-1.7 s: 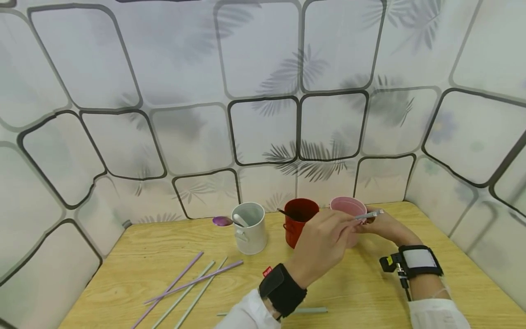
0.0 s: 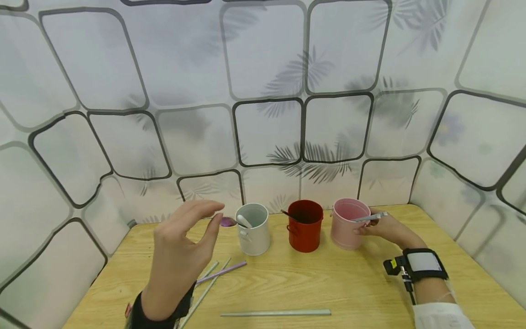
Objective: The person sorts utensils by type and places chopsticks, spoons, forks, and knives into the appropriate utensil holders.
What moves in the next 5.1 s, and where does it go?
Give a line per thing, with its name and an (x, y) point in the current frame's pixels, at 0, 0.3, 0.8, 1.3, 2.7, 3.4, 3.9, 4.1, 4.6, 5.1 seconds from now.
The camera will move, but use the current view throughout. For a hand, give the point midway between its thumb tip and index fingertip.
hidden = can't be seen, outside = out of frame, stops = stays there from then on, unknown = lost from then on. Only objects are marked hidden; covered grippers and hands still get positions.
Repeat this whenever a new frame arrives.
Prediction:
purple chopstick: (203, 280) (203, 280) (203, 280) (203, 280) (238, 261) (235, 258) (223, 272) (231, 275) (277, 262) (334, 234)
left hand: (221, 211) (212, 227) (226, 252) (231, 262) (231, 265) (233, 260) (254, 268) (268, 273) (308, 264) (337, 236)

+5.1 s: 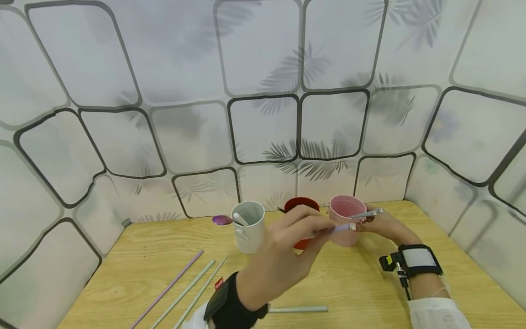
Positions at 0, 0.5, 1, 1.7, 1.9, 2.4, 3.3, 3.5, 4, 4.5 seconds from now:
purple chopstick: (330, 231) (341, 200) (349, 194) (364, 216) stops
left hand: (333, 233) (341, 202) (350, 195) (363, 214) (362, 214) (361, 214) (344, 214) (332, 218) (294, 238) (236, 231)

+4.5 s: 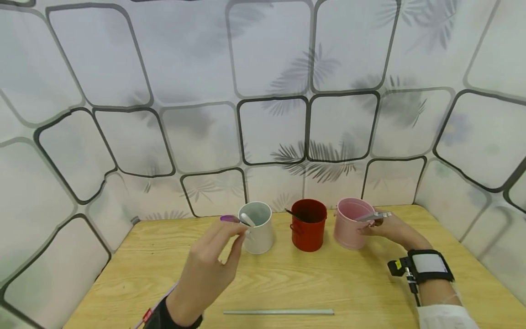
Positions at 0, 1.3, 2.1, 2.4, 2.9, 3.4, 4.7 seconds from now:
purple chopstick: (170, 292) (170, 292) (170, 292) (198, 262) (201, 260) (201, 261) (199, 254)
left hand: (245, 232) (192, 239) (198, 255) (199, 259) (199, 263) (197, 264) (194, 257)

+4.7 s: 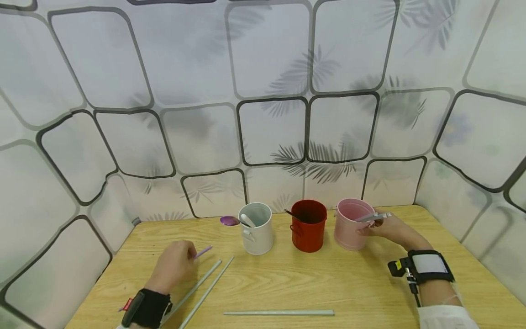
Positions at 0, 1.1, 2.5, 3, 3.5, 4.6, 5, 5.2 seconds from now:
purple chopstick: (198, 255) (184, 221) (291, 233) (337, 220) (359, 217) (362, 213) (368, 218) (368, 218)
left hand: (194, 258) (186, 222) (293, 235) (338, 227) (358, 221) (364, 215) stops

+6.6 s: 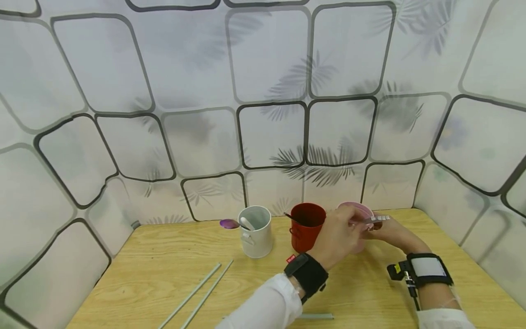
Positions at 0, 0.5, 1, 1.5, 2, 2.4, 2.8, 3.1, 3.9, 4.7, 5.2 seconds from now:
pale green chopstick: (190, 296) (190, 296) (190, 296) (190, 296) (190, 296) (190, 296) (190, 296) (190, 296) (190, 296) (208, 272) (207, 260)
left hand: (366, 223) (367, 227) (359, 234) (327, 239) (278, 236) (243, 238) (218, 250) (210, 261) (209, 277) (206, 274) (204, 265)

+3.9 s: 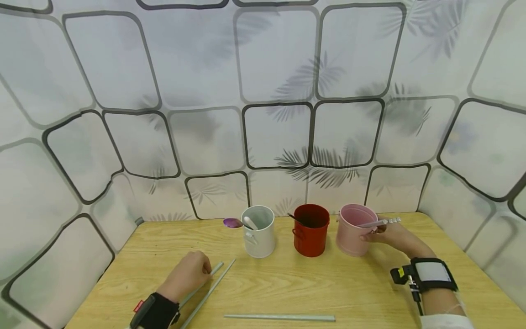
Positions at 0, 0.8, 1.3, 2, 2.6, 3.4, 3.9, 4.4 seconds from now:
pale green chopstick: (194, 292) (211, 271) (210, 259) (227, 261) (256, 271) (297, 255) (325, 221) (347, 212)
left hand: (212, 276) (209, 273) (207, 263) (222, 267) (256, 275) (311, 244) (321, 218) (340, 209)

